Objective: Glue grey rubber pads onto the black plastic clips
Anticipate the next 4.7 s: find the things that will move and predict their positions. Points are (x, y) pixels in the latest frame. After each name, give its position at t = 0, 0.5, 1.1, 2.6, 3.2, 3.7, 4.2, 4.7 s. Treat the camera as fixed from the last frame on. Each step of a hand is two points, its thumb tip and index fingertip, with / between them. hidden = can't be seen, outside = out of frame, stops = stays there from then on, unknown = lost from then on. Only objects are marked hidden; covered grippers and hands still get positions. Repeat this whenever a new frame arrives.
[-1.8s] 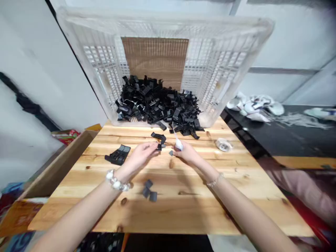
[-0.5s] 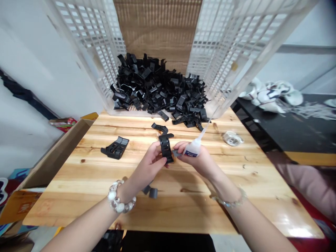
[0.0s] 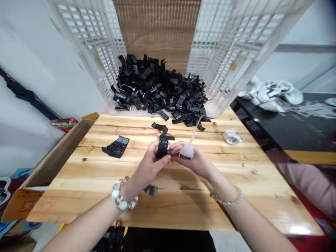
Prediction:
white glue bottle: (187, 150) (188, 144) (188, 145) (184, 144) (206, 130) (215, 135) (217, 136) (214, 136)
black plastic clip: (163, 146) (164, 149) (164, 151) (167, 154) (163, 155) (168, 159) (168, 162) (169, 163)
grey rubber pad: (170, 152) (172, 155) (172, 155) (168, 154) (163, 153) (168, 157) (169, 159) (170, 160)
left hand: (171, 155)/(168, 145) (170, 156)/(168, 145) (171, 159)/(168, 151) (171, 154)/(175, 151) (166, 151)/(168, 154) (171, 157)/(171, 159) (175, 160)/(173, 160) (174, 160)/(174, 161)
right hand: (173, 158)/(174, 154) (174, 155)/(175, 148) (174, 155)/(176, 154) (178, 142)/(183, 145) (207, 127)/(209, 131) (210, 132)/(216, 133) (209, 134)/(215, 134) (205, 134)/(211, 134)

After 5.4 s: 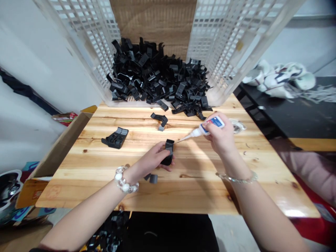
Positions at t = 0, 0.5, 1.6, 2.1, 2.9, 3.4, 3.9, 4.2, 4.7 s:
white glue bottle: (211, 125) (211, 126) (211, 122) (208, 123) (194, 128) (186, 138) (180, 146) (188, 138) (184, 139)
black plastic clip: (168, 152) (168, 152) (165, 146) (162, 144) (165, 145) (168, 148) (170, 152) stops
grey rubber pad: (169, 149) (169, 149) (165, 144) (163, 142) (166, 144) (169, 145) (171, 143) stops
left hand: (175, 150)/(173, 149) (174, 150)/(173, 149) (168, 145)/(168, 144) (167, 143)/(167, 140) (171, 145)/(168, 141) (174, 148)/(173, 146) (176, 151)/(174, 152) (175, 151)/(175, 147) (175, 154)/(176, 148)
right hand: (202, 124)/(208, 124) (203, 123)/(209, 124) (206, 117)/(213, 123) (202, 119)/(208, 123) (191, 132)/(195, 126) (174, 144)/(174, 141) (174, 148)/(173, 151) (176, 142)/(180, 144) (175, 143)/(178, 145)

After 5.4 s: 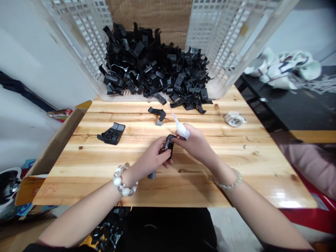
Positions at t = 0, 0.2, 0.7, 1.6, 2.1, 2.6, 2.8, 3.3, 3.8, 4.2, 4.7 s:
white glue bottle: (183, 131) (183, 131) (182, 132) (182, 134) (189, 128) (189, 128) (190, 127) (189, 127) (186, 126) (185, 127) (183, 127)
black plastic clip: (169, 146) (169, 147) (170, 147) (168, 153) (164, 151) (161, 148) (151, 140) (96, 134) stops
black plastic clip: (157, 112) (157, 112) (157, 112) (157, 112) (157, 112) (157, 112) (157, 112) (157, 112) (157, 112) (165, 120) (163, 132)
grey rubber pad: (171, 140) (171, 140) hidden hidden (167, 141) (135, 134) (124, 131) (99, 125) (104, 126) stops
left hand: (173, 150)/(175, 144) (174, 151)/(175, 144) (173, 152)/(175, 145) (172, 143)/(174, 149) (169, 140)/(171, 146) (167, 136)/(166, 149) (155, 127)/(154, 140) (107, 121)/(103, 125) (148, 118)/(148, 106) (165, 122)/(166, 119) (163, 139)/(161, 135)
right hand: (173, 139)/(178, 137) (174, 139)/(179, 136) (175, 141)/(179, 137) (173, 143)/(176, 140) (177, 133)/(182, 133) (177, 133)/(181, 133) (177, 132)/(181, 131) (178, 132)/(182, 133) (177, 134)/(181, 133) stops

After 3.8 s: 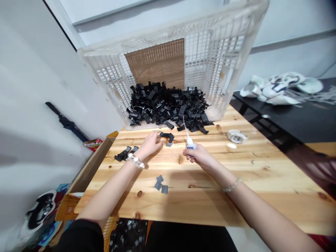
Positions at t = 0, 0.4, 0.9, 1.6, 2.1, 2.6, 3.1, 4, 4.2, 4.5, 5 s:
white glue bottle: (191, 145) (190, 145) (188, 146) (188, 148) (188, 148) (182, 155) (187, 147) (192, 143) (191, 144) (192, 142) (190, 145)
black plastic clip: (167, 136) (174, 142) (172, 151) (171, 152) (167, 155) (167, 162) (167, 159) (166, 153) (166, 153) (166, 153) (167, 148)
grey rubber pad: (169, 144) (169, 144) (169, 144) (169, 144) (169, 144) (169, 144) (172, 146) (177, 151) stops
left hand: (160, 141)/(160, 132) (173, 143)/(175, 140) (173, 157)/(171, 154) (172, 159)/(175, 153) (171, 158)/(173, 153) (167, 163)/(174, 156) (170, 168)/(165, 163) (175, 152)/(177, 148) (176, 153)/(180, 150) (170, 149)/(173, 146) (173, 154)/(169, 158)
right hand: (184, 152)/(187, 151) (184, 152)/(186, 150) (182, 153)/(185, 152) (180, 154)/(183, 153) (182, 152)/(185, 152) (179, 160)/(179, 159) (178, 157)/(183, 155) (178, 152)/(185, 147) (178, 152)/(183, 148) (180, 149)/(186, 147) (178, 149)/(183, 152)

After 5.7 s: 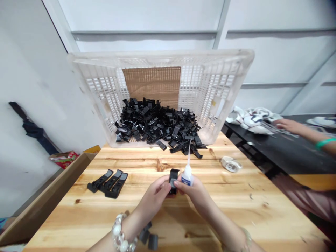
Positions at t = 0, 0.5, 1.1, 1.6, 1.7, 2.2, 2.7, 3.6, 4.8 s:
white glue bottle: (187, 177) (188, 175) (202, 161) (210, 165) (209, 165) (208, 166) (208, 166) (209, 166) (187, 174)
black plastic clip: (173, 181) (165, 180) (166, 190) (167, 191) (167, 191) (166, 191) (167, 191) (166, 192) (159, 192)
grey rubber pad: (173, 183) (166, 177) (167, 178) stops
left hand: (174, 182)/(180, 180) (169, 179)/(170, 180) (169, 181)/(170, 182) (171, 181)/(172, 184) (171, 181)/(172, 184) (170, 180)/(172, 183) (169, 180)/(172, 184) (169, 180)/(172, 186) (172, 185)/(175, 187)
right hand: (173, 181)/(180, 184) (182, 169)/(189, 174) (197, 161)/(202, 163) (204, 162)/(212, 166) (203, 164)/(211, 166) (202, 165)/(212, 166) (201, 166)/(212, 166) (202, 164)/(211, 165) (188, 169)/(188, 173)

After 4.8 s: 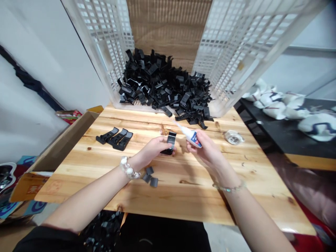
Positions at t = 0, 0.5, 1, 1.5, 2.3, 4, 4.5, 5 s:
white glue bottle: (193, 137) (193, 140) (187, 147) (193, 142) (189, 144) (200, 135) stops
black plastic clip: (170, 143) (173, 147) (174, 148) (175, 150) (175, 151) (141, 138) (144, 142) (144, 142)
grey rubber pad: (171, 141) (173, 144) (175, 144) (177, 145) (177, 145) (140, 124) hidden hidden
left hand: (176, 145)/(177, 148) (178, 147)/(176, 150) (179, 147)/(178, 150) (176, 148)/(177, 152) (177, 149)/(178, 153) (146, 124)/(142, 125) (154, 120)/(155, 114) (173, 116)/(176, 117)
right hand: (195, 133)/(193, 137) (182, 147)/(186, 145) (177, 147)/(180, 150) (180, 144)/(184, 145) (181, 145)/(184, 147) (190, 137)/(195, 138) unknown

